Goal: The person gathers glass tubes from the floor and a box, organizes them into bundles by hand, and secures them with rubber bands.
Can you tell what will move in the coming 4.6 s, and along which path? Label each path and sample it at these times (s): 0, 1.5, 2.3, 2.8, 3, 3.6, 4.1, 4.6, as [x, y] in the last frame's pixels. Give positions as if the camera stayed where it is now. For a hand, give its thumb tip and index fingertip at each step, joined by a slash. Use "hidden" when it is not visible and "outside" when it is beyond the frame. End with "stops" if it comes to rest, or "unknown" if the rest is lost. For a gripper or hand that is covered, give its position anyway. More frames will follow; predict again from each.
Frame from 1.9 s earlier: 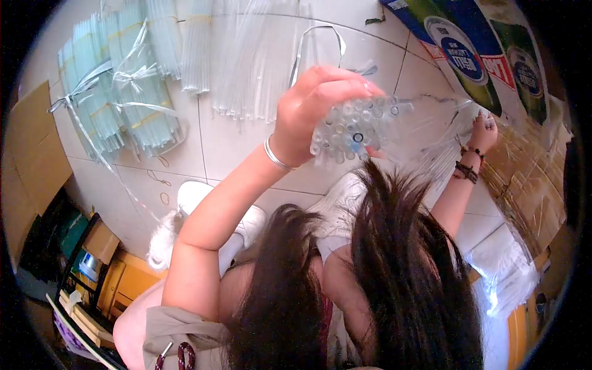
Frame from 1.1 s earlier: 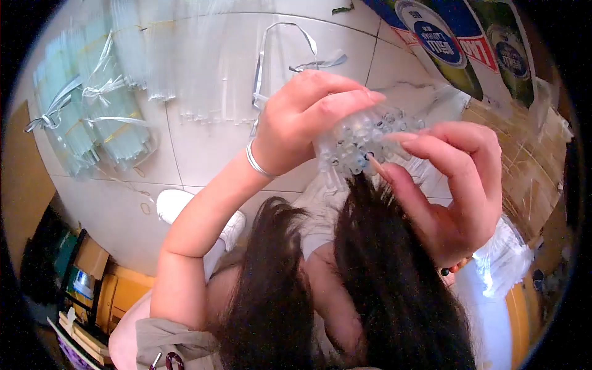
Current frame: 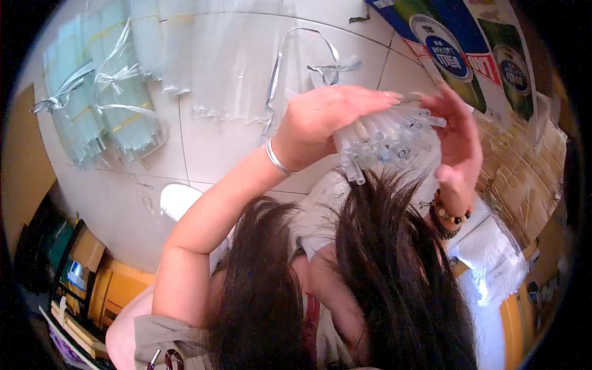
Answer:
bunch of clear glass tubes, some blue-tipped: [384, 141] [377, 109] [351, 94] [337, 92] [344, 93] [329, 147] [324, 147] [324, 152]
single clear glass tube: hidden [382, 133] [402, 147] hidden hidden hidden hidden hidden
silvery white plastic ribbon: [303, 42] [303, 42] [303, 42] [303, 42] [303, 42] [294, 53] [269, 79] [269, 79]
left hand: [370, 127]/[388, 104] [358, 104]/[363, 56] [354, 132]/[340, 59] [349, 118]/[326, 66] [363, 131]/[345, 63] [351, 145]/[343, 96] [345, 139]/[343, 101] [337, 114]/[349, 91]
right hand: [431, 180]/[445, 85] [370, 137]/[385, 126] [391, 149]/[410, 137] [545, 255]/[551, 245] [515, 151]/[509, 113] [298, 16]/[309, 18] [329, 10]/[314, 23] [313, 86]/[312, 68]

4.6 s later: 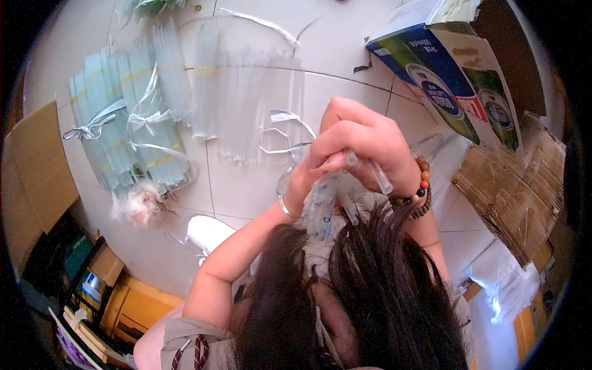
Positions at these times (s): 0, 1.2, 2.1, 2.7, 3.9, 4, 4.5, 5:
bunch of clear glass tubes, some blue-tipped: [331, 199] [344, 177] [337, 182] [334, 180] [350, 95] [358, 104] [345, 101] [345, 101]
left hand: [341, 168]/[351, 148] [355, 174]/[352, 142] [357, 178]/[353, 149] [353, 181]/[349, 151] [363, 114]/[334, 113] [357, 125]/[329, 111] [268, 201]/[271, 168] [291, 162]/[308, 130]
right hand: [317, 168]/[316, 155] [302, 32]/[315, 51] [355, 82]/[343, 90] [374, 134]/[357, 130] [374, 107]/[393, 96] [437, 149]/[432, 132] [470, 76]/[474, 68] [447, 50]/[447, 35]

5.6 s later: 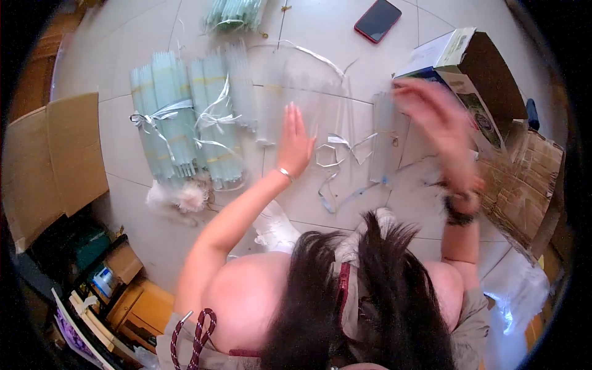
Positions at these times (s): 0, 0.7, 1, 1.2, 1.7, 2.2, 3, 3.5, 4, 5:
bundle of thin clear glass tubes: [305, 102] [306, 119] [303, 119] [302, 120] [308, 103] [323, 110] [318, 154] [332, 124] [298, 130] [335, 125]
left hand: [313, 135]/[296, 108] [286, 160]/[261, 151] [302, 154]/[282, 148] [274, 158]/[254, 153] [309, 131]/[293, 118] [350, 178]/[336, 142] [328, 173]/[307, 142] [327, 155]/[296, 101] [289, 186]/[256, 152] [270, 154]/[271, 151]
right hand: [415, 105]/[405, 85] [349, 118]/[350, 129] [321, 111]/[326, 119] [321, 112]/[327, 121] [310, 114]/[322, 123] [322, 135]/[315, 129] [301, 165]/[292, 142] [302, 148]/[297, 130] [278, 132]/[267, 120] [313, 116]/[304, 108]

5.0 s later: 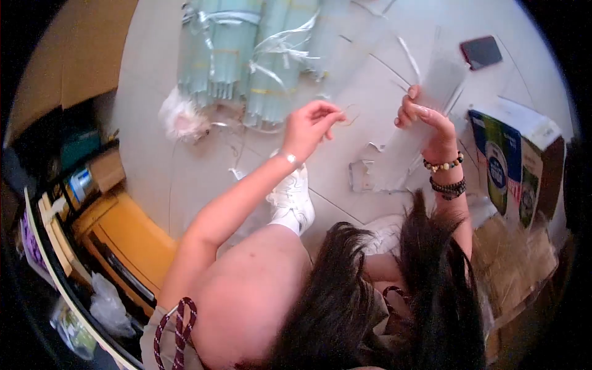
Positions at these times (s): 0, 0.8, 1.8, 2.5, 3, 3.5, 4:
bundle of thin clear glass tubes: [421, 125] [392, 151] [353, 117] [362, 129] [383, 118] [382, 100] [406, 147]
yellow rubber band: [349, 116] [406, 112] [382, 107] [399, 118] [439, 107] [433, 110] [428, 113]
left hand: [337, 116]/[337, 113] [370, 147]/[374, 121] [360, 141]/[357, 132] [357, 133]/[357, 126] [356, 169]/[359, 149] [357, 122]/[367, 109] [351, 151]/[354, 134]
right hand: [422, 108]/[408, 92] [364, 163]/[372, 122] [389, 113]/[397, 111] [417, 118]/[406, 109] [486, 157]/[428, 86] [481, 168]/[433, 109] [417, 145]/[420, 101]

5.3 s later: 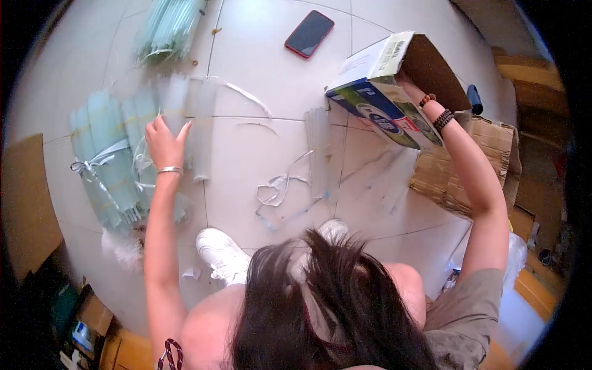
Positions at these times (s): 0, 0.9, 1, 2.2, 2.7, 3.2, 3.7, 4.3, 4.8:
bundle of thin clear glass tubes: [174, 106] [188, 128] stops
handful of clear glass tubes: hidden [409, 74] [410, 76] [491, 100] [514, 158] [497, 174] [371, 167] [232, 140] [253, 143]
left hand: [186, 125]/[160, 117] [178, 140]/[151, 127] [178, 141]/[152, 127] [200, 147]/[178, 125] [278, 177]/[284, 158] [415, 129]/[423, 139] [363, 195]/[352, 169] [266, 185]/[261, 168] [277, 161]/[271, 147]
right hand: [389, 76]/[382, 66] [397, 92]/[397, 73] [401, 93]/[400, 73] [498, 97]/[493, 80] [565, 159]/[559, 128] [507, 165]/[514, 145] [366, 169]/[357, 164] [325, 148]/[336, 122] [351, 142]/[358, 135]

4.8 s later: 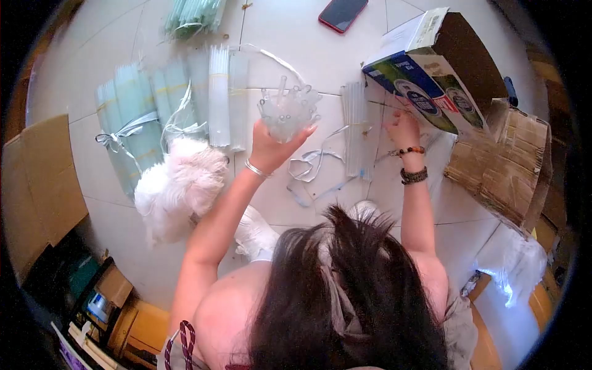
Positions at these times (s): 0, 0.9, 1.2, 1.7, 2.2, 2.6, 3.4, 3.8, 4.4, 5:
handful of clear glass tubes: [287, 111] [292, 144] [286, 143] [299, 142] [272, 130] [298, 92] [308, 135] [313, 130] [299, 145] [301, 152]
left hand: [312, 131]/[305, 116] [296, 137]/[291, 125] [301, 148]/[285, 124] [288, 151]/[286, 123] [289, 130]/[293, 109] [309, 111]/[306, 91] [307, 120]/[306, 103] [301, 115]/[305, 103] [306, 131]/[305, 118] [305, 144]/[307, 135]
right hand: [387, 121]/[395, 114] [297, 159]/[286, 122] [281, 157]/[276, 118] [283, 137]/[278, 110] [265, 136]/[275, 106] [281, 107]/[308, 79] [293, 107]/[297, 95] [287, 112]/[305, 85] [274, 142]/[296, 89] [277, 148]/[287, 103]

